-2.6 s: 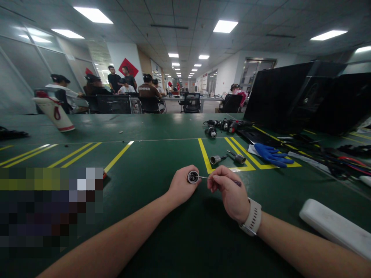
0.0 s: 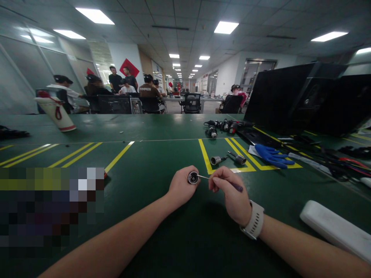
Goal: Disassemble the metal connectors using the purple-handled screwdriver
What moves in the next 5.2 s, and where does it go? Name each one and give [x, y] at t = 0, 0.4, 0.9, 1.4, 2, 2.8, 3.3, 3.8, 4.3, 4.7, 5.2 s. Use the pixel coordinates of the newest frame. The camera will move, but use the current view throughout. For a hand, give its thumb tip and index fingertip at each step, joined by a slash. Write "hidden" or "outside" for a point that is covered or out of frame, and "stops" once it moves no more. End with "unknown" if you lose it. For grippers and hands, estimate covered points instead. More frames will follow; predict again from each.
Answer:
purple-handled screwdriver: [224, 183] [225, 186] [224, 185] [227, 179] [224, 186] [228, 176] [223, 188] [228, 176] [229, 175] [235, 163] [209, 191]
cylindrical metal connector: [193, 178] [195, 179] [198, 183] [202, 188] [202, 189] [202, 187] [204, 192] [203, 189] [202, 189] [198, 183] [200, 191]
left hand: [198, 181]/[199, 181] [199, 182]/[199, 182] [200, 185]/[203, 183] [203, 189]/[206, 190] [205, 191]/[208, 189] [214, 195]/[209, 188] [214, 198]/[211, 191] [213, 196]/[209, 192] [214, 195]/[208, 191] [208, 181]/[206, 187] [204, 171]/[213, 183]
right hand: [214, 178]/[212, 183] [215, 182]/[214, 189] [213, 181]/[214, 190] [217, 180]/[219, 186] [214, 185]/[217, 195] [217, 177]/[220, 183] [215, 188]/[218, 197] [219, 178]/[220, 183] [221, 176]/[222, 181] [225, 163]/[225, 165] [204, 195]/[200, 193]

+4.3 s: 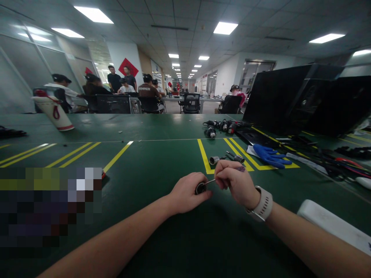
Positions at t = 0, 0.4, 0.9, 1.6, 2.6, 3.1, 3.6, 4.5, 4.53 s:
purple-handled screwdriver: [227, 175] [233, 163] [207, 191] [227, 166] [231, 157] [212, 186] [203, 208] [198, 219] [197, 222]
cylindrical metal connector: [201, 188] [197, 182] [198, 191] hidden [226, 163] [230, 166] stops
cylindrical metal connector: [215, 160] [215, 160] [215, 160] [215, 160] [153, 222] [155, 237] [151, 231] [128, 226] [127, 226]
left hand: [212, 194]/[206, 191] [207, 181]/[204, 186] [202, 171]/[211, 182] [210, 170]/[202, 154] [167, 217]/[168, 207] [172, 229]/[172, 218] [164, 221]/[162, 212] [136, 207]/[137, 202] [133, 206]/[135, 199]
right hand: [219, 175]/[220, 180] [223, 163]/[223, 165] [202, 194]/[198, 192] [229, 164]/[224, 163] [228, 167]/[225, 164] [206, 187]/[204, 183] [193, 210]/[189, 207] [185, 216]/[180, 226] [185, 215]/[181, 228]

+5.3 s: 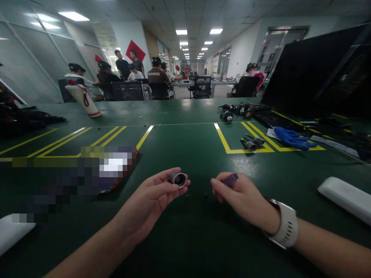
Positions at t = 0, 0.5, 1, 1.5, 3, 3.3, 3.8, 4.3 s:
purple-handled screwdriver: [224, 184] [229, 176] [224, 209] [220, 217] [213, 201] [217, 198] [224, 204] [223, 204]
cylindrical metal connector: [179, 180] [180, 181] [182, 186] [180, 189] [183, 179] [181, 178] [187, 183] [190, 187]
left hand: [181, 185]/[183, 169] [185, 187]/[184, 172] [190, 190]/[188, 176] [189, 187]/[189, 178] [189, 183]/[187, 169] [186, 182]/[183, 168] [191, 189]/[190, 173] [194, 192]/[195, 178]
right hand: [211, 180]/[214, 196] [225, 169]/[221, 182] [208, 209]/[200, 214] [205, 217]/[196, 222] [203, 201]/[201, 211] [208, 197]/[204, 208] [210, 202]/[205, 213] [211, 202]/[204, 213]

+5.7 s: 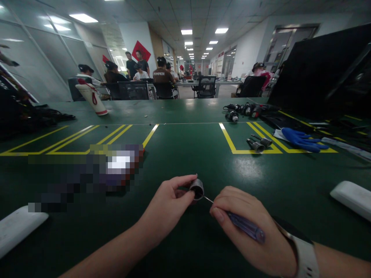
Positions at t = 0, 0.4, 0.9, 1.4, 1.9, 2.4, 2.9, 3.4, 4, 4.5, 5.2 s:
purple-handled screwdriver: [231, 216] [232, 212] [232, 210] [229, 218] [224, 231] [224, 227] [232, 188] [236, 208] [233, 228] [231, 235] [233, 234]
left hand: [199, 192]/[200, 176] [200, 194]/[201, 178] [199, 192]/[200, 177] [198, 190]/[198, 176] [199, 188]/[196, 175] [195, 185]/[193, 172] [200, 203]/[202, 181] [200, 197]/[201, 180] [198, 193]/[201, 182] [198, 194]/[200, 184] [194, 205]/[204, 182]
right hand: [216, 212]/[212, 223] [218, 208]/[216, 222] [218, 206]/[214, 221] [215, 214]/[209, 222] [215, 221]/[205, 226] [213, 218]/[205, 223] [220, 187]/[214, 197] [222, 205]/[215, 216] [220, 223]/[211, 233] [218, 226]/[209, 237] [220, 230]/[209, 239]

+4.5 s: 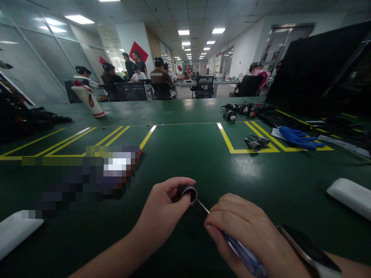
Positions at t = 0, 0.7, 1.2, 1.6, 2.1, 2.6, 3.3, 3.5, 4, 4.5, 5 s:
purple-handled screwdriver: [227, 236] [229, 235] [236, 229] [211, 184] [202, 190] [202, 194] [222, 200] [221, 203] [218, 215] [206, 201] [264, 123]
cylindrical metal connector: [189, 195] [194, 195] [188, 189] [171, 178] [174, 182] [173, 181] [183, 187] [183, 189] [181, 192] [194, 188] [256, 126]
left hand: [195, 195]/[197, 185] [191, 206]/[201, 183] [187, 196]/[194, 177] [175, 177]/[177, 168] [178, 182]/[181, 172] [178, 180]/[179, 171] [190, 188]/[191, 178] [189, 187]/[192, 179] [187, 187]/[192, 180] [205, 190]/[198, 169] [239, 160]/[240, 149]
right hand: [214, 228]/[205, 239] [216, 231]/[204, 241] [219, 224]/[210, 235] [200, 180]/[198, 191] [191, 190]/[189, 201] [196, 184]/[198, 195] [207, 196]/[200, 210] [205, 200]/[199, 213] [202, 211]/[196, 221] [203, 207]/[192, 201] [257, 131]/[256, 126]

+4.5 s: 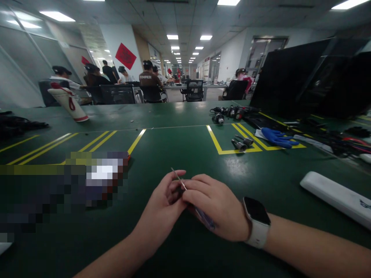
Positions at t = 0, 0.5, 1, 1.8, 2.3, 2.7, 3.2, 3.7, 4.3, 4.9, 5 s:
purple-handled screwdriver: [194, 203] [247, 126] [252, 130] [240, 148] [244, 186] [243, 195] [240, 210] [239, 214] [240, 217] [231, 217] [229, 214]
cylindrical metal connector: [239, 144] [239, 144] [242, 146] [186, 200] [191, 196] [192, 201] [182, 200] [185, 203] [189, 200] [184, 199] [184, 200]
cylindrical metal connector: [181, 191] [239, 129] [247, 131] [231, 146] [235, 147] stops
left hand: [193, 193]/[186, 172] [225, 161]/[226, 151] [243, 153]/[243, 147] [201, 239]/[215, 222] [191, 230]/[202, 222] [189, 224]/[200, 218] [180, 208]/[188, 192] [182, 210]/[191, 196] [185, 222]/[201, 215] [184, 209]/[186, 190] [185, 211]/[186, 190]
right hand: [191, 209]/[180, 204] [240, 134]/[239, 129] [244, 133]/[245, 129] [234, 151]/[231, 143] [232, 183]/[225, 190] [231, 191]/[227, 203] [225, 209]/[224, 221] [226, 212]/[226, 225] [227, 217]/[227, 231] [220, 219]/[219, 229] [218, 218]/[217, 227]

